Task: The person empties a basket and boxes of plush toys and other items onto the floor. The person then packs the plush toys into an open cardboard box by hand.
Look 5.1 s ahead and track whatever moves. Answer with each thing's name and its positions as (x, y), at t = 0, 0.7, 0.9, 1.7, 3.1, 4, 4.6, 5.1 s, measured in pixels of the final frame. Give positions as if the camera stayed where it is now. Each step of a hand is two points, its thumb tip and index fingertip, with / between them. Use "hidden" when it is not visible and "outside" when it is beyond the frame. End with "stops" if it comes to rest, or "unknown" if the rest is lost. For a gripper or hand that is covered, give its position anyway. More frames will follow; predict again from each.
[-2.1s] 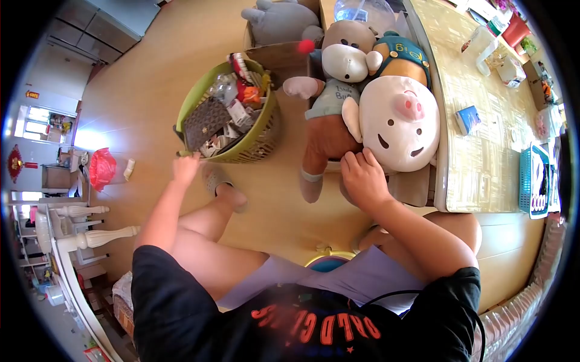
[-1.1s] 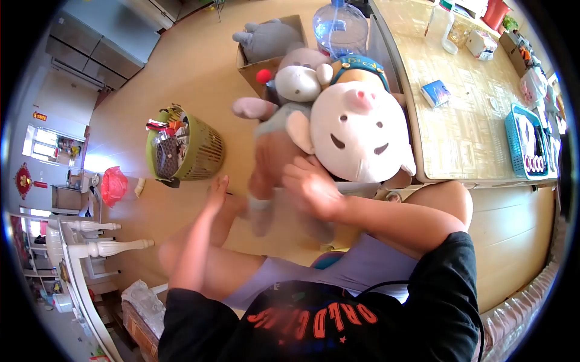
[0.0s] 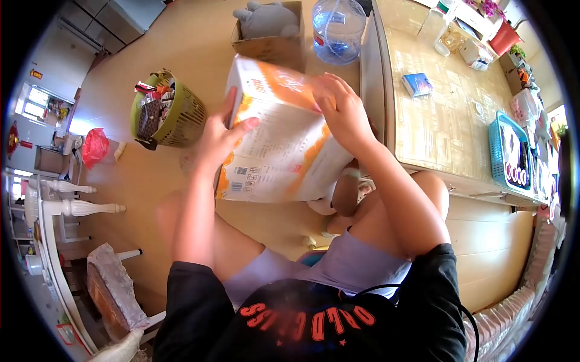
orange and white cardboard box: (283, 136) (312, 123) (311, 122) (289, 140) (107, 128) (239, 187) (92, 165) (140, 231)
left hand: (256, 119)/(240, 91) (250, 110)/(259, 103) (225, 106)/(237, 105) (89, 163)/(113, 133) (172, 145)/(191, 136) (136, 202)/(156, 179) (69, 240)/(73, 231) (144, 242)/(147, 236)
right hand: (318, 92)/(324, 79) (354, 109)/(381, 79) (379, 109)/(389, 87) (521, 219)/(549, 115) (303, 130)/(259, 101) (307, 105)/(298, 101) (276, 160)/(271, 150) (294, 191)/(296, 183)

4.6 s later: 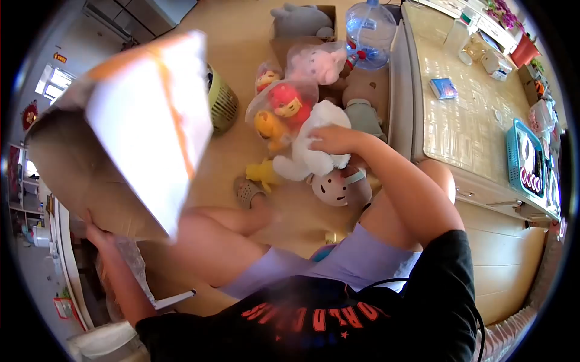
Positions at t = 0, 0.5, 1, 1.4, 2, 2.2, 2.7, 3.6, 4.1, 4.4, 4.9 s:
orange and white cardboard box: (122, 140) (162, 215) (148, 201) stops
gray Totoro plush: (302, 22) (302, 22) (302, 22) (302, 22) (302, 22) hidden hidden (304, 24) (312, 27) (305, 1) (333, 98)
left hand: (87, 209)/(93, 201) (164, 224)/(168, 219) (173, 121)/(180, 118) (204, 122)/(200, 117) (178, 136)/(177, 138) (156, 149)/(155, 144) (179, 135)/(172, 132) (289, 12)/(288, 13) (293, 30)/(289, 24) outside (268, 91)/(284, 89)
right hand: (313, 147)/(308, 139) (326, 181)/(328, 174) (295, 152)/(298, 145) (295, 119)/(296, 110) (361, 198)/(372, 196) (342, 188)/(356, 194) (345, 167)/(353, 172) (349, 121)/(350, 129) (363, 115)/(363, 124) (351, 111)/(353, 121) (368, 149)/(370, 170)

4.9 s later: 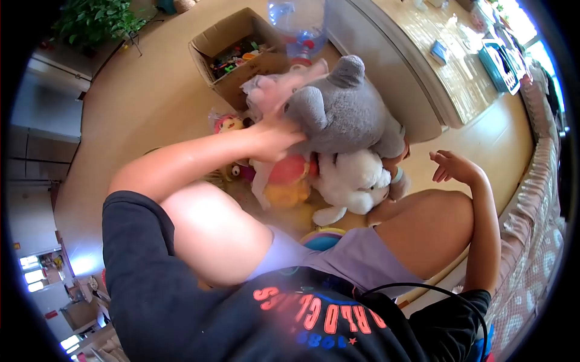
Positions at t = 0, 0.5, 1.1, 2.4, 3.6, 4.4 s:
green plastic basket: (178, 203) (178, 203) (178, 203) (171, 196) (184, 166) (180, 175)
gray Totoro plush: (343, 112) (338, 100) stops
bagged red tiger plush: (228, 125) (228, 125) (234, 130) (247, 142) stops
left hand: (288, 154)/(302, 138) (204, 56)/(197, 49) (241, 132)/(222, 121) (210, 212)/(195, 201) (140, 200)/(150, 202) (142, 216)/(147, 216)
right hand: (434, 152)/(434, 164) (436, 168)/(434, 173) (240, 106)/(239, 102) (306, 142)/(307, 137) (279, 163)/(277, 152) (201, 171)/(199, 162)

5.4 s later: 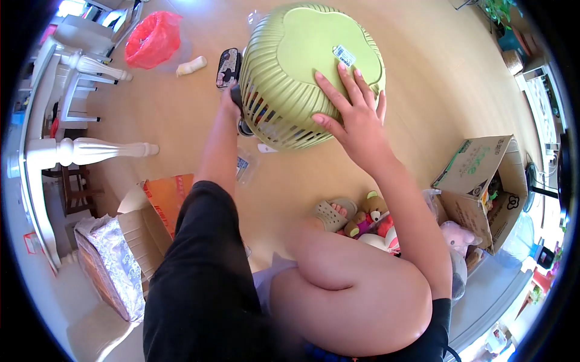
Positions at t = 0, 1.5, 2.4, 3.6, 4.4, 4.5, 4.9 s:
green plastic basket: (310, 76) (289, 97) (220, 167) (284, 283) (137, 135) (151, 134) (153, 162)
left hand: (233, 80)/(242, 80) (230, 45)/(232, 44) (75, 168)/(96, 131) (178, 226)/(182, 195) (153, 143)/(147, 145) (163, 141)/(153, 143) (187, 116)/(191, 116)
right hand: (316, 117)/(319, 77) (348, 65)/(347, 74) unknown

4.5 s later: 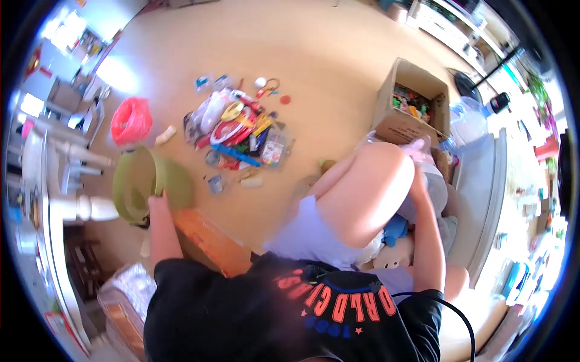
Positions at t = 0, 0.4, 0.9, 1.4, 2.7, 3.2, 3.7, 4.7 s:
green plastic basket: (152, 185) (162, 190) (166, 171) stops
brown cardboard box: (412, 103) (412, 103) (412, 103) (417, 106) (394, 100) (365, 87) (361, 81) (344, 60)
gray Totoro plush: (430, 194) (430, 194) (417, 195) (409, 198) stops
left hand: (163, 187)/(155, 193) (179, 152)/(180, 154) (406, 116)/(413, 91) (409, 123)/(400, 112) (365, 77)/(360, 91) (319, 78)/(319, 83) (309, 98)/(309, 100) (310, 45)/(317, 48)
right hand: (399, 164)/(398, 163) (376, 205)/(379, 200) (421, 172)/(426, 170) (408, 185)/(414, 182) (415, 117)/(422, 117) (362, 69)/(377, 57) (305, 70)/(315, 53) (425, 34)/(415, 39)

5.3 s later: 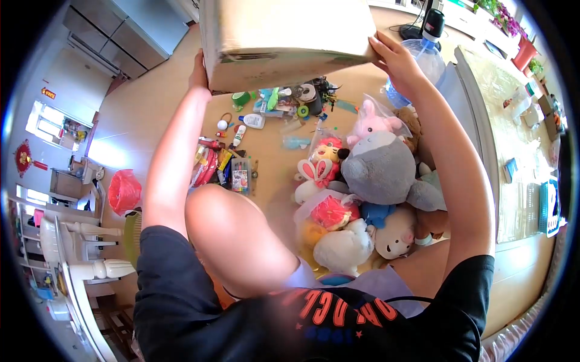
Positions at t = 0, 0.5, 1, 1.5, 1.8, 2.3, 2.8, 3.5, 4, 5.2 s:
brown cardboard box: (288, 43) (375, 135) (421, 159) (387, 115) (339, 55) (215, 51) (202, 65) (230, 64) (266, 58) (355, 54)
left hand: (202, 51)/(218, 56) (338, 186)/(327, 181) (349, 218)/(356, 227) (357, 162)/(371, 146) (330, 47)/(301, 34) (213, 85)/(229, 60) (199, 91)/(214, 70) (209, 72)/(225, 56) (220, 55)/(232, 60) (335, 42)/(317, 38)
right hand: (372, 40)/(367, 35) (474, 148)/(448, 141) (486, 170)/(464, 156) (471, 135)/(462, 101) (462, 98)/(451, 87) (431, 121)/(423, 121) (419, 125)/(407, 127) (415, 129)/(395, 136) (422, 118)/(402, 123) (398, 109)/(392, 106)

